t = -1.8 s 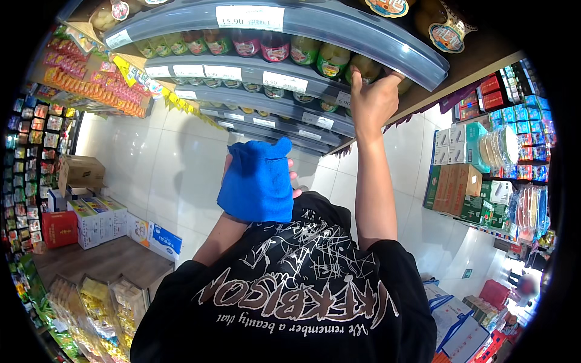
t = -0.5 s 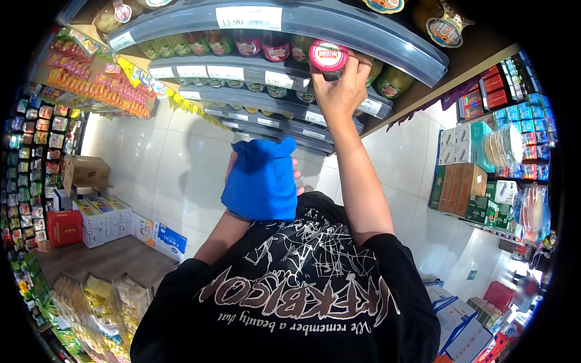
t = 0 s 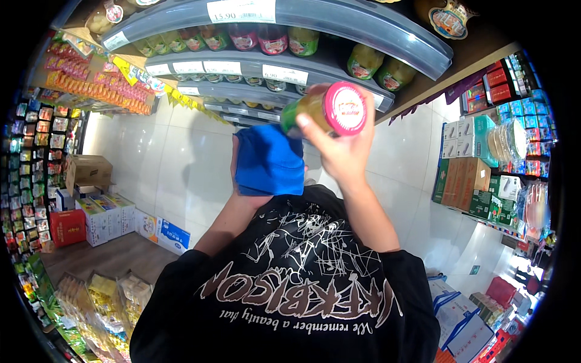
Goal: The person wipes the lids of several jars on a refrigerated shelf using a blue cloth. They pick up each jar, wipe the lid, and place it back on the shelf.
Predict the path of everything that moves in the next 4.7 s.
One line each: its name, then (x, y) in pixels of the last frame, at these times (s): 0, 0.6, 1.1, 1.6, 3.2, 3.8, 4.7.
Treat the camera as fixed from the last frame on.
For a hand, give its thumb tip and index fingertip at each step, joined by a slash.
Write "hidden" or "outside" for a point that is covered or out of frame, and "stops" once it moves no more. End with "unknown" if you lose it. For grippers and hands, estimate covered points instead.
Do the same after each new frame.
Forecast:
blue cloth: (269, 162) (278, 193) (282, 172) (284, 166) (265, 130) (283, 147) (277, 127)
yellow fruit jar with green label: (322, 111) (298, 159) (313, 137) (317, 140) (308, 154) (329, 161) (304, 182)
left hand: (231, 137)/(282, 128) (277, 142)/(304, 147) (276, 129)/(301, 130) (280, 128)/(305, 134) (293, 159)/(285, 119) (260, 130)/(288, 119) (273, 161)/(304, 133)
right hand: (293, 120)/(337, 88) (282, 178)/(287, 148) (292, 144)/(296, 129) (291, 163)/(307, 129) (290, 180)/(309, 152) (310, 178)/(319, 164) (315, 183)/(287, 201)

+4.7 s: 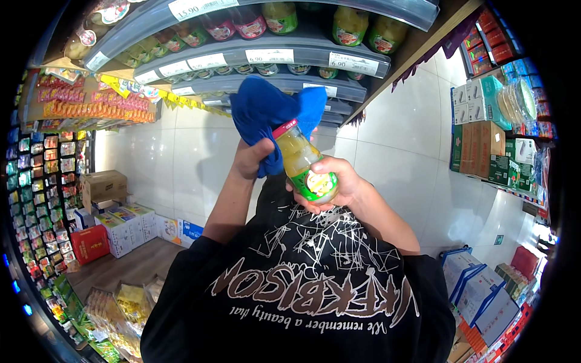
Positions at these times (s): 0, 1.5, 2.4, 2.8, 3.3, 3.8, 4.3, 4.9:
blue cloth: (265, 111) (260, 148) (219, 137) (214, 137) (210, 132) stops
yellow fruit jar with green label: (305, 163) (304, 125) (283, 46) (254, 48) (270, 28) (258, 24) (277, 21) (257, 27)
left hand: (265, 146)/(298, 113) (236, 129)/(271, 125) (202, 120)/(230, 115) (198, 121)/(223, 115) (194, 116)/(219, 111) (189, 115)/(213, 108) stops
right hand: (315, 163)/(290, 186) (343, 123)/(290, 124) (343, 36)/(344, 29) (313, 49)/(334, 21) (317, 34)/(339, 5) (308, 19)/outside (321, 18)/outside (271, 19)/outside

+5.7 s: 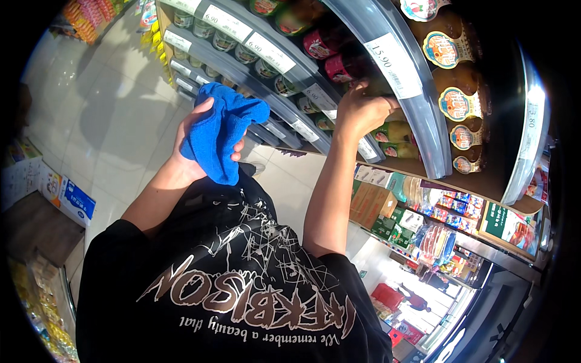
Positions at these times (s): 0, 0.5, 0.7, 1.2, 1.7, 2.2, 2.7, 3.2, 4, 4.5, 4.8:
blue cloth: (221, 131) (220, 130) (219, 131) (227, 132) (256, 118) (248, 127) (232, 146) (231, 105) (241, 96) (248, 118) (249, 135)
yellow fruit jar with green label: (372, 91) (368, 91) (369, 93) (365, 118) (291, 154) (282, 142) (271, 134) (261, 148) (255, 144) (247, 157) (244, 172)
left hand: (209, 96)/(246, 111) (207, 97)/(244, 112) (206, 98)/(242, 113) (212, 98)/(251, 108) (244, 100)/(282, 106) (249, 110)/(272, 125) (244, 114)/(259, 130) (199, 73)/(253, 77) (261, 124)/(263, 105) (257, 140)/(253, 120) (245, 157)/(260, 129)
right hand: (364, 78)/(391, 89) (372, 83)/(401, 90) (367, 87)/(398, 92) (352, 116)/(388, 118) (268, 155)/(314, 131) (250, 148)/(300, 122) (232, 165)/(266, 122) (246, 177)/(250, 143) (234, 168)/(237, 161) (229, 173)/(256, 154) (236, 195)/(230, 166)

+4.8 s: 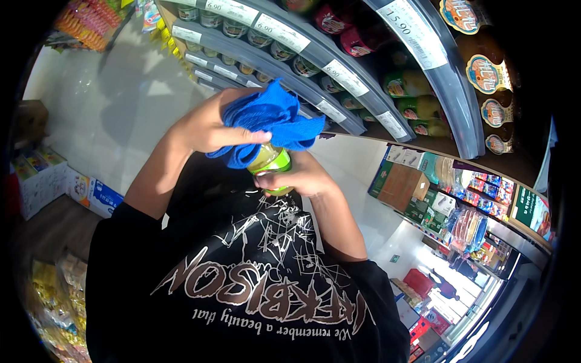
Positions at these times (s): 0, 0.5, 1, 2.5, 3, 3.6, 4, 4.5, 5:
blue cloth: (268, 118) (267, 87) (220, 86) (228, 115) (228, 116) (228, 115) (230, 117) (229, 115) (243, 106)
yellow fruit jar with green label: (268, 157) (270, 146) (290, 130) (394, 73) (388, 66) (410, 65) stops
dark red fruit jar with pink label: (361, 40) (361, 40) (361, 40) (361, 40) (361, 40) (361, 40) (361, 40) (369, 44) (355, 70)
left hand: (265, 141)/(280, 111) (275, 102)/(271, 103) (200, 60)/(229, 64) (213, 93)/(233, 96) (214, 92)/(234, 97) (213, 90)/(234, 95) (218, 94)/(238, 98) (216, 93)/(236, 98) (220, 80)/(253, 80)
right hand: (260, 182)/(253, 152) (283, 143)/(247, 145) (324, 132)/(265, 106) (382, 72)/(412, 72) (388, 59)/(423, 66) (367, 67)/(403, 70) (363, 25)/(365, 36) (350, 35)/(398, 44) (345, 57)/(378, 63)

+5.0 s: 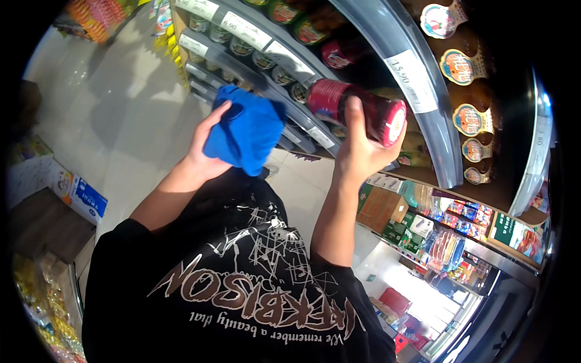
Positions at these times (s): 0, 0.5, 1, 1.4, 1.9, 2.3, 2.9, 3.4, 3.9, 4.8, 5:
blue cloth: (246, 129) (260, 105) (270, 112) (264, 126) (246, 172) (244, 175) (249, 160) (253, 119) (263, 128) (297, 170) (287, 137)
dark red fruit jar with pink label: (356, 111) (314, 134) (298, 176) (303, 178) (283, 161) (279, 147) (291, 135) (282, 151) (270, 174) (275, 203) (280, 190)
left hand: (227, 101)/(257, 104) (248, 89)/(292, 91) (234, 80)/(293, 88) (245, 94)/(296, 105) (259, 127)/(282, 136) (251, 128)/(280, 143) (259, 125)/(277, 132) (231, 99)/(274, 92) (277, 158)/(297, 123) (283, 175)/(293, 141) (285, 149)/(285, 122)
right hand: (349, 97)/(376, 104) (312, 129)/(342, 109) (255, 179)/(323, 161) (266, 180)/(333, 157) (248, 184)/(271, 131) (255, 171)/(256, 139) (253, 160)/(282, 129) (260, 174)/(276, 148) (259, 190)/(247, 180) (258, 204)/(272, 175) (264, 214)/(263, 187)

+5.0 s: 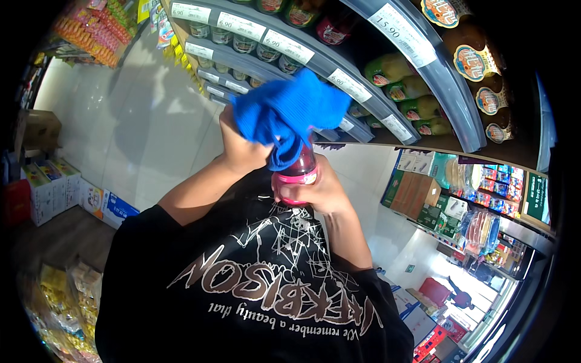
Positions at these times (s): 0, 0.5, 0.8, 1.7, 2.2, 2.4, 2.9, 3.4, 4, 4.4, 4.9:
blue cloth: (289, 111) (237, 122) (239, 125) (235, 130) (245, 130) (247, 129) (249, 123) (257, 124) (249, 111) (308, 148) (296, 109)
dark red fruit jar with pink label: (295, 168) (314, 146) (331, 111) (372, 56) (358, 52) stops
left hand: (288, 122)/(285, 98) (230, 94)/(247, 93) (232, 100)/(251, 104) (221, 106)/(247, 104) (213, 121)/(254, 108) (209, 131)/(251, 112) (254, 148)/(270, 130) (250, 147)/(273, 119) (201, 152)/(221, 97) (224, 194)/(237, 145) (224, 114)/(210, 102)
right hand: (281, 193)/(278, 168) (328, 169)/(289, 127) (345, 105)/(324, 90) (354, 53)/(390, 51) (360, 41)/(387, 52) (360, 42)/(383, 47) (262, 135)/(269, 133) (272, 132)/(276, 132) (364, 116)/(356, 122) (432, 104)/(414, 94) (411, 78)/(396, 83)

